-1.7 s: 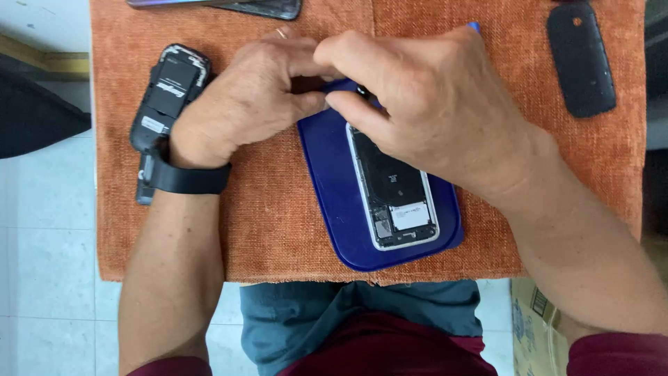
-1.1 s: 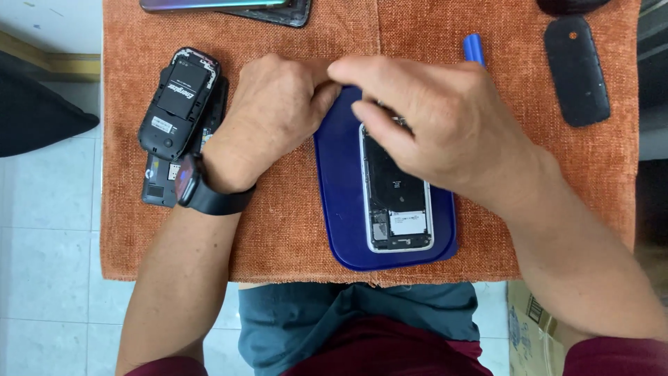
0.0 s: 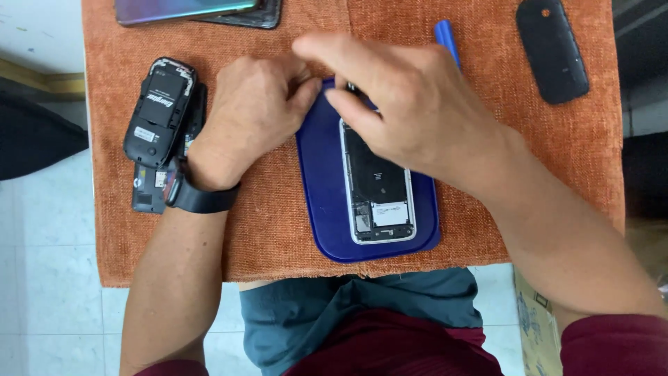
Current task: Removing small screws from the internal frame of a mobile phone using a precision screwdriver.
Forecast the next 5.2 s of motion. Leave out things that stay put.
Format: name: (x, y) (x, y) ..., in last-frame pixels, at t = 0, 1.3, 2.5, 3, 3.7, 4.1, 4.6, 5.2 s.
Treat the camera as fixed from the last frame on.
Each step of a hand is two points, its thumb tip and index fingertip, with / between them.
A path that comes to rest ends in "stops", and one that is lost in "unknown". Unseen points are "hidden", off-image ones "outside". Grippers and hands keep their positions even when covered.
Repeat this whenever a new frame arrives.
left hand: (311, 82)/(290, 96) (312, 99)/(311, 113) (311, 99)/(305, 102) (313, 99)/(320, 89) (310, 96)/(296, 97) (307, 91)/(310, 89) (306, 92)/(308, 84) (306, 93)/(317, 83)
right hand: (330, 88)/(303, 48) (350, 78)/(307, 62) (354, 90)/(303, 69) (343, 79)/(312, 54) (342, 92)/(300, 74) (335, 80)/(318, 64) (342, 89)/(299, 75) (333, 91)/(305, 55)

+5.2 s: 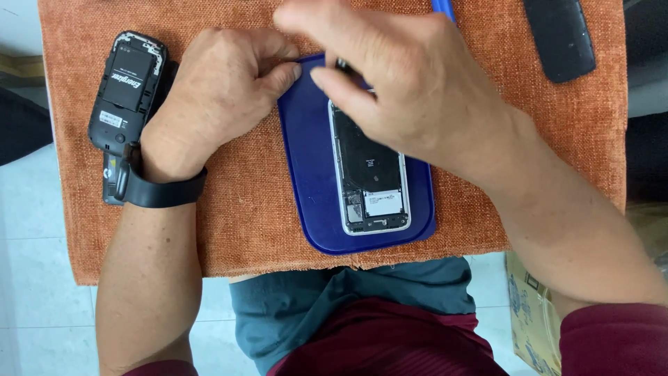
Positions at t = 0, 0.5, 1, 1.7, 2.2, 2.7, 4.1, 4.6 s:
black precision screwdriver: (343, 66) (339, 71) (350, 57) (342, 73) (350, 62) hidden (393, 45) (378, 72)
left hand: (291, 70)/(303, 58) (287, 70)/(299, 60) (290, 70)/(294, 67) (290, 72)/(304, 56) (294, 78)/(285, 69) (406, 229)/(381, 196) (324, 45)/(333, 36) (327, 54)/(318, 74)
right hand: (319, 65)/(283, 19) (331, 67)/(280, 26) (331, 43)/(299, 19) (334, 62)/(284, 43) (329, 50)/(308, 37) (313, 39)/(281, 28) (371, 52)/outside (370, 71)/(302, 30)

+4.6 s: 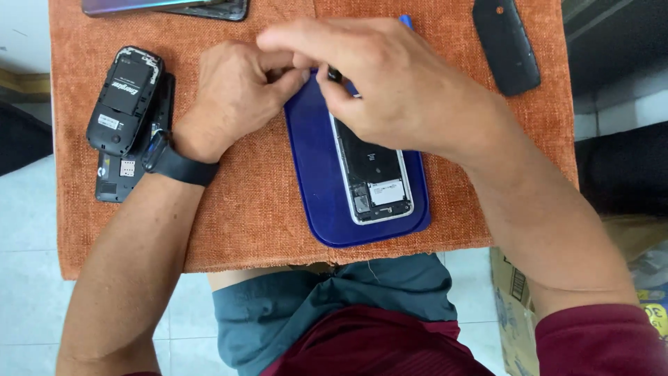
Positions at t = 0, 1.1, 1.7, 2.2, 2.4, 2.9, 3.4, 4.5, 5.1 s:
black precision screwdriver: (334, 75) (349, 61) (345, 69) (355, 61) (351, 67) (345, 74) (350, 63) (333, 60) (330, 71)
left hand: (302, 66)/(294, 84) (280, 59)/(291, 55) (278, 58)/(294, 54) (279, 37)/(283, 57) (277, 48)/(284, 76) (274, 54)/(287, 66) (277, 55)/(289, 49) (277, 57)/(289, 49) (277, 59)/(280, 72)
right hand: (329, 75)/(267, 38) (330, 59)/(286, 25) (330, 65)/(284, 40) (331, 56)/(300, 24) (320, 66)/(296, 30) (328, 77)/(281, 41) (331, 58)/(289, 24) (338, 64)/(291, 34) (323, 67)/(265, 42)

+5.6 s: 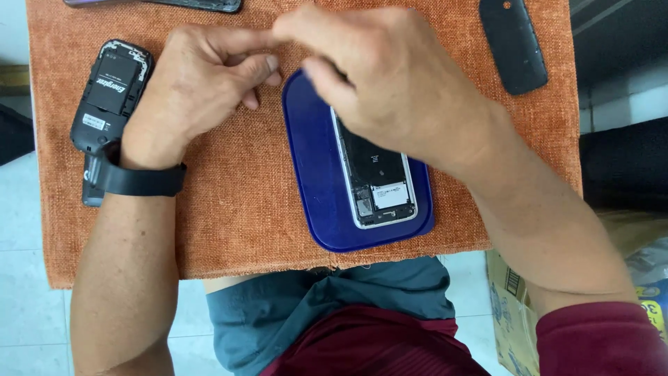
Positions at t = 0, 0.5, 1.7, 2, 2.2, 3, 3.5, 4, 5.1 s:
black precision screwdriver: (338, 73) (341, 73) (354, 64) (351, 70) (354, 65) (352, 75) (346, 75) (341, 79) (358, 54)
left hand: (278, 59)/(285, 53) (278, 64)/(289, 52) (268, 38)/(252, 59) (257, 36)/(228, 77) (251, 33)/(211, 87) (306, 29)/(274, 60) (297, 37)/(279, 57) (294, 40)/(278, 59) (299, 38)/(272, 63)
right hand: (312, 57)/(274, 37) (321, 64)/(285, 31) (348, 55)/(293, 14) (350, 64)/(291, 18) (339, 55)/(303, 35) (343, 72)/(294, 48) (325, 68)/(282, 41) (321, 73)/(270, 41) (340, 50)/(357, 67)

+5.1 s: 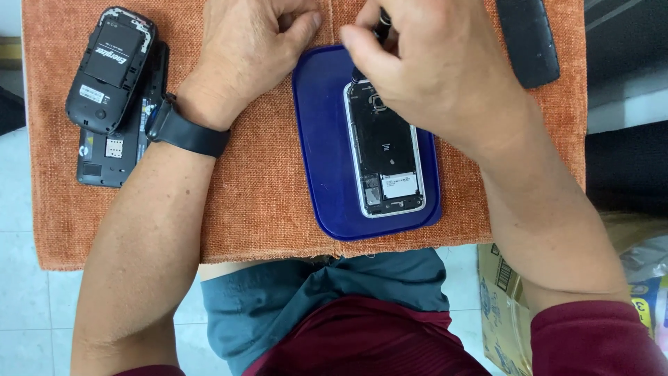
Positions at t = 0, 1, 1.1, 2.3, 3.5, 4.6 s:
black precision screwdriver: (380, 29) (382, 36) (382, 35) (384, 39) (376, 46) (381, 36)
left hand: (311, 15)/(282, 40) (314, 20)/(307, 38) (314, 20)/(307, 38) (314, 21)/(309, 35) (307, 23)/(292, 40) (300, 60)/(301, 67)
right hand: (361, 25)/(378, 43) (374, 34)/(376, 47) (373, 32)/(377, 45) (371, 30)/(347, 9) (370, 46)/(305, 20) (364, 42)/(308, 8)

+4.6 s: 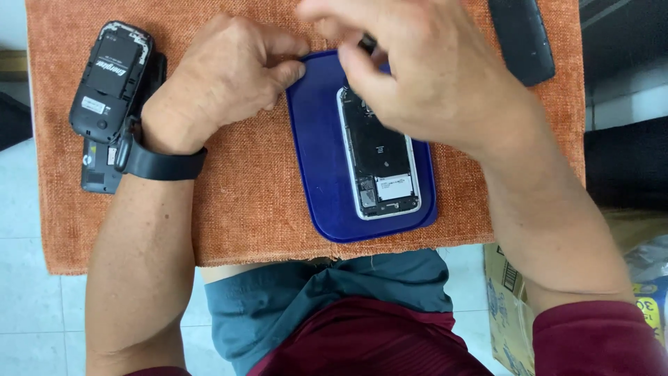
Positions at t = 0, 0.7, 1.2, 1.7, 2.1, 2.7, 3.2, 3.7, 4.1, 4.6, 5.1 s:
black precision screwdriver: (366, 45) (367, 42) (363, 61) (367, 63) (367, 57) (373, 41) (360, 55) (357, 63) (364, 55) (361, 61) (371, 41)
left hand: (293, 68)/(294, 75) (291, 92)/(317, 70) (297, 85)/(318, 58) (300, 86)/(318, 65) (298, 85)/(315, 55) (297, 86)/(318, 62) (296, 87)/(322, 71) (298, 85)/(321, 74) (302, 85)/(323, 62) (298, 85)/(323, 65) (297, 85)/(320, 69)
right hand: (350, 51)/(293, 20) (347, 37)/(363, 52) (342, 55)/(306, 28) (358, 56)/(305, 33) (338, 43)/(310, 16) (358, 35)/(318, 9) (331, 45)/(297, 10) (348, 58)/(288, 17) (342, 42)/(304, 5) (336, 61)/(297, 14) (357, 42)/(361, 54)

